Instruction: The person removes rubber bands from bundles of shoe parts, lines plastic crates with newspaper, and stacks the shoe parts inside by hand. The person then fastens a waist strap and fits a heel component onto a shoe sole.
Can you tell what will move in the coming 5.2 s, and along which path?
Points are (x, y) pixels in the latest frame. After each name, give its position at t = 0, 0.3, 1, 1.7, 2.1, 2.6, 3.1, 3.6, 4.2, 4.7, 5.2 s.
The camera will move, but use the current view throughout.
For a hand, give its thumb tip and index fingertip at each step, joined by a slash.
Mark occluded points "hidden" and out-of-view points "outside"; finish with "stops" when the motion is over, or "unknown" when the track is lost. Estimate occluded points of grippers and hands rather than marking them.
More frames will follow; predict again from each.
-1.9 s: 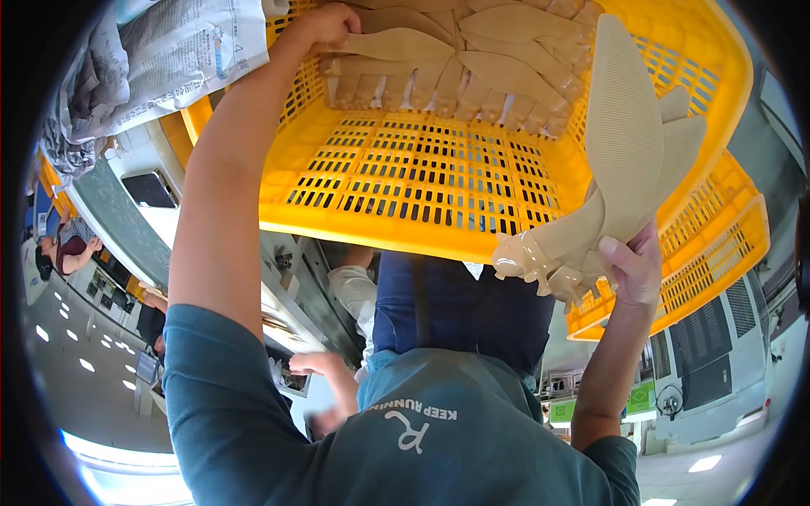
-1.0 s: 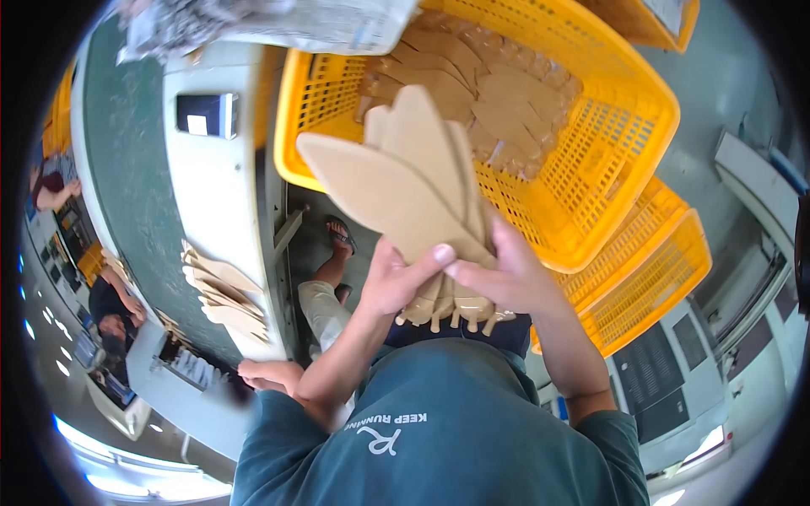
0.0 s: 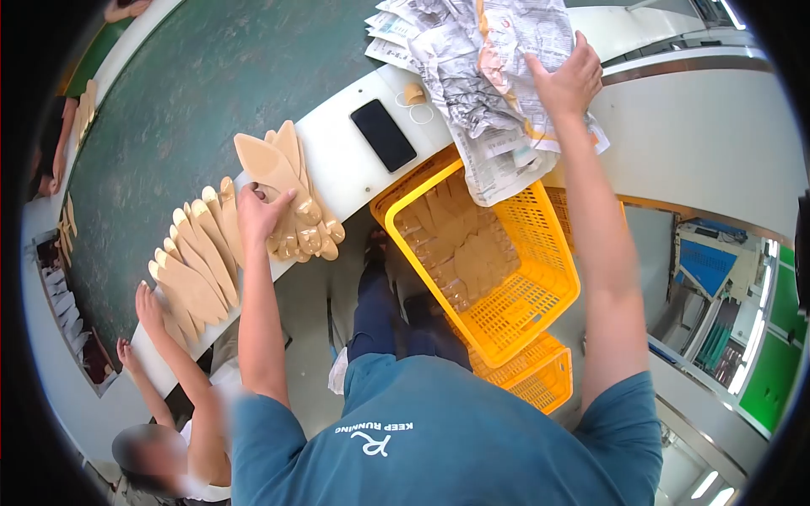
newspaper sheet with orange print: (538, 63) (565, 72) (549, 258) (532, 273) (473, 273) (439, 212) (453, 229) (478, 231) (476, 198) stops
crumpled newspaper sheet: hidden hidden hidden hidden hidden hidden hidden hidden (515, 53) (633, 79) (483, 265)
left hand: (292, 193)/(258, 186) (276, 172)/(248, 160) (607, 306)/(611, 291) (538, 283)/(534, 274) (495, 279)/(502, 262) (458, 223)/(482, 204) (453, 209)/(482, 189) (485, 238)/(487, 215) (470, 267)/(468, 247) (450, 240)/(447, 221) (495, 251)/(490, 221)
right hand: (538, 52)/(573, 35) (605, 69)/(619, 57) (604, 319)/(595, 299) (592, 337)/(595, 331) (541, 279)/(535, 277) (483, 238)/(502, 231) (517, 253)/(514, 254) (523, 247)/(524, 245) (563, 59)/(577, 51) (637, 108)/(653, 108) (508, 308)/(507, 303)

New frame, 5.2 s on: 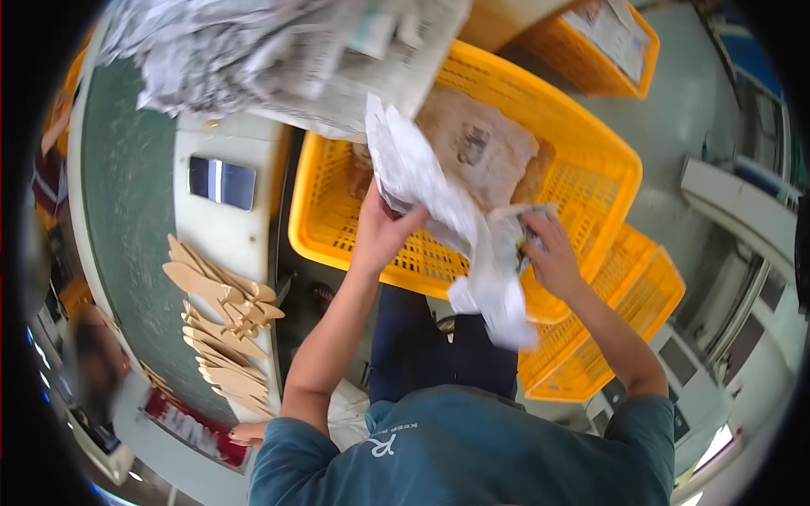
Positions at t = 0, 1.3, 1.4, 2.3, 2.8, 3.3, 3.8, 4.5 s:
crumpled newspaper sheet: (449, 221) (452, 185) (446, 175) (400, 179) stops
newspaper sheet with dark band: hidden hidden hidden (189, 8) outside (515, 210) (516, 201) (509, 182)
left hand: (433, 207)/(407, 162) (411, 204)/(407, 175) (429, 199)/(422, 172) (293, 234)/(297, 221) (220, 28)/outside (488, 161)/(460, 155) (474, 195)/(486, 168) (483, 218)/(488, 198)
right hand: (533, 253)/(529, 247) (503, 238)/(498, 232) (492, 216)/(488, 207) unknown

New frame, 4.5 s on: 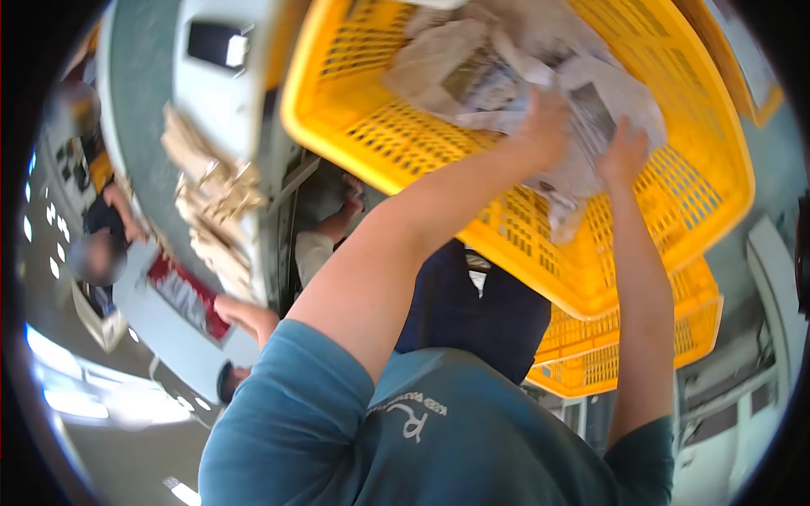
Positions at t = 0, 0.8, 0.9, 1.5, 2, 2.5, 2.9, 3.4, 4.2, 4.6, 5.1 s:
bunch of tan shoe soles: (209, 171) (206, 163) (212, 162) (178, 172) (140, 208) (585, 209) (492, 75) (485, 38) (478, 34) (476, 35) (491, 44)
left hand: (549, 154)/(564, 133) (180, 214)/(178, 210) (197, 189)/(186, 186) (159, 187)/(160, 179) (138, 235)/(127, 218) (551, 217)/(598, 143) (530, 71)/(517, 43) (488, 17)/(484, 12) outside outside (480, 5)/outside
right hand: (607, 144)/(624, 115) (186, 179)/(185, 139) (192, 169)/(188, 133) (157, 177)/(166, 151) (142, 253)/(147, 209) (596, 205)/(592, 181) (597, 67)/(577, 63) (520, 16)/(530, 20) (536, 28)/(545, 24) (531, 27)/(537, 15) (536, 39)/(551, 39)

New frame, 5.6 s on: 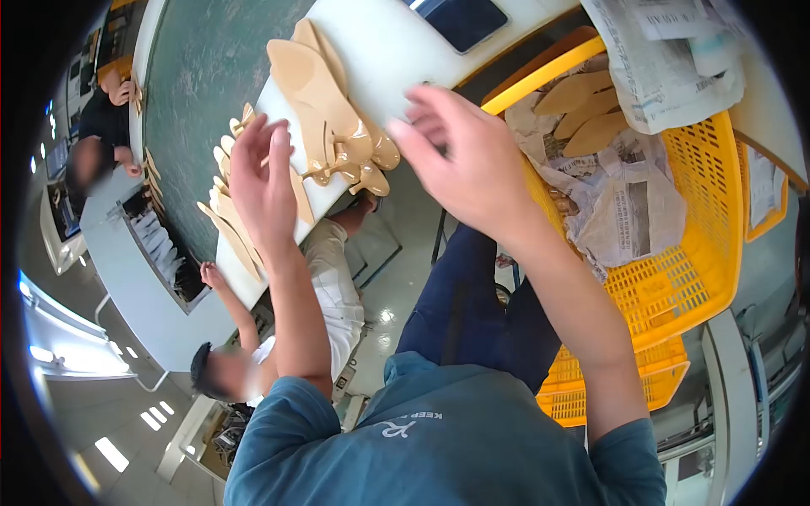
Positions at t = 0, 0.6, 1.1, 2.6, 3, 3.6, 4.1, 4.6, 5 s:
bunch of tan shoe soles: (327, 114) (317, 109) (307, 118) (628, 197) (611, 161) (603, 165) (589, 140) (611, 178) (606, 154)
left hand: (281, 130)/(267, 118) (307, 105)/(298, 113) (302, 120)/(303, 109) (648, 238)/(649, 217) (629, 192)/(626, 182) (630, 201)/(628, 193) (618, 166)/(608, 160) (642, 198)/(637, 197) (637, 183)/(627, 173)
right hand: (399, 128)/(418, 105) (331, 132)/(352, 99) (333, 144)/(352, 104) (650, 229)/(655, 220) (636, 209)/(631, 197) (639, 183)/(618, 177) (645, 166)/(640, 161) (644, 206)/(641, 200) (665, 192)/(661, 188)

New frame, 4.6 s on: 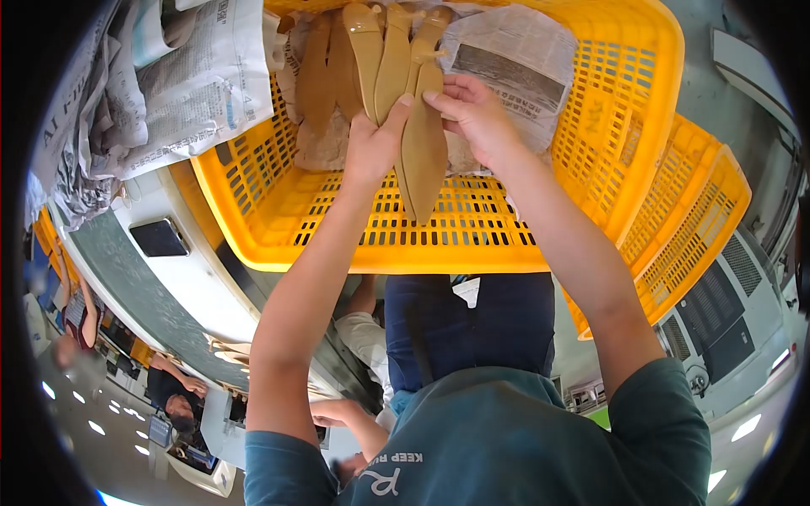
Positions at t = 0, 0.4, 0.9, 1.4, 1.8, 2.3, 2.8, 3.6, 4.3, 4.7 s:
bunch of tan shoe soles: (402, 101) (374, 96) (401, 96) (423, 87) (466, 79) (454, 68) (457, 64) stops
tan shoe sole: hidden hidden hidden hidden (514, 83) (507, 78) (524, 69) (220, 247) (133, 201) (146, 197)
left hand: (404, 97)/(412, 96) (390, 91)/(386, 90) (417, 91)/(405, 82) (439, 94)/(430, 86) (488, 89)/(478, 82) (459, 72)/(444, 64) (441, 75)/(413, 60) (223, 324)/(216, 310) (258, 364)/(249, 372) (239, 372)/(237, 377)
right hand: (429, 91)/(438, 81) (474, 27)/(474, 28) (462, 55)/(482, 60) (511, 70)/(509, 66) (524, 79)/(516, 74) (522, 59)/(520, 55) (530, 55)/(533, 54) (190, 301)/(181, 263) (132, 237)/(110, 232) (196, 340)/(184, 327)

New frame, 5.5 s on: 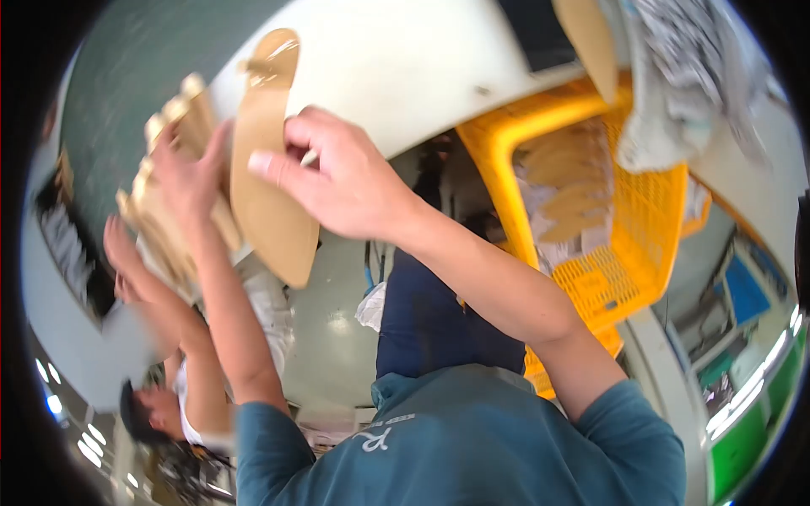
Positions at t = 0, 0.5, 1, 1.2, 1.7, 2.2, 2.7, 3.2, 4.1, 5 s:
tan shoe sole: (270, 158) (585, 256) (577, 243) (577, 237) hidden hidden hidden hidden (581, 237) (581, 237)
fanned bunch of tan shoe soles: (202, 139) hidden hidden hidden hidden (191, 175) (187, 179) (196, 168) (344, 177) (611, 355)
small bunch of tan shoe soles: (165, 215) hidden hidden hidden hidden (166, 234) (174, 221) (161, 214) (188, 183) (515, 363)
left hand: (219, 127)/(173, 125) (218, 123)/(180, 119) (220, 134)/(186, 117) (214, 129)/(182, 112) (222, 138)/(190, 122) (150, 218)/(132, 225) (167, 207)/(153, 223) (162, 192)/(162, 189) (185, 158)/(180, 125) (577, 273)/(565, 260)
right hand: (264, 166)/(273, 156) (603, 251)/(599, 243) (596, 238)/(597, 233) (591, 235)/(591, 231) (595, 240)/(598, 229) (187, 167)/(222, 119) (167, 204)/(186, 174) (180, 200)/(190, 175) (329, 253)/(336, 182) (624, 359)/(635, 351)

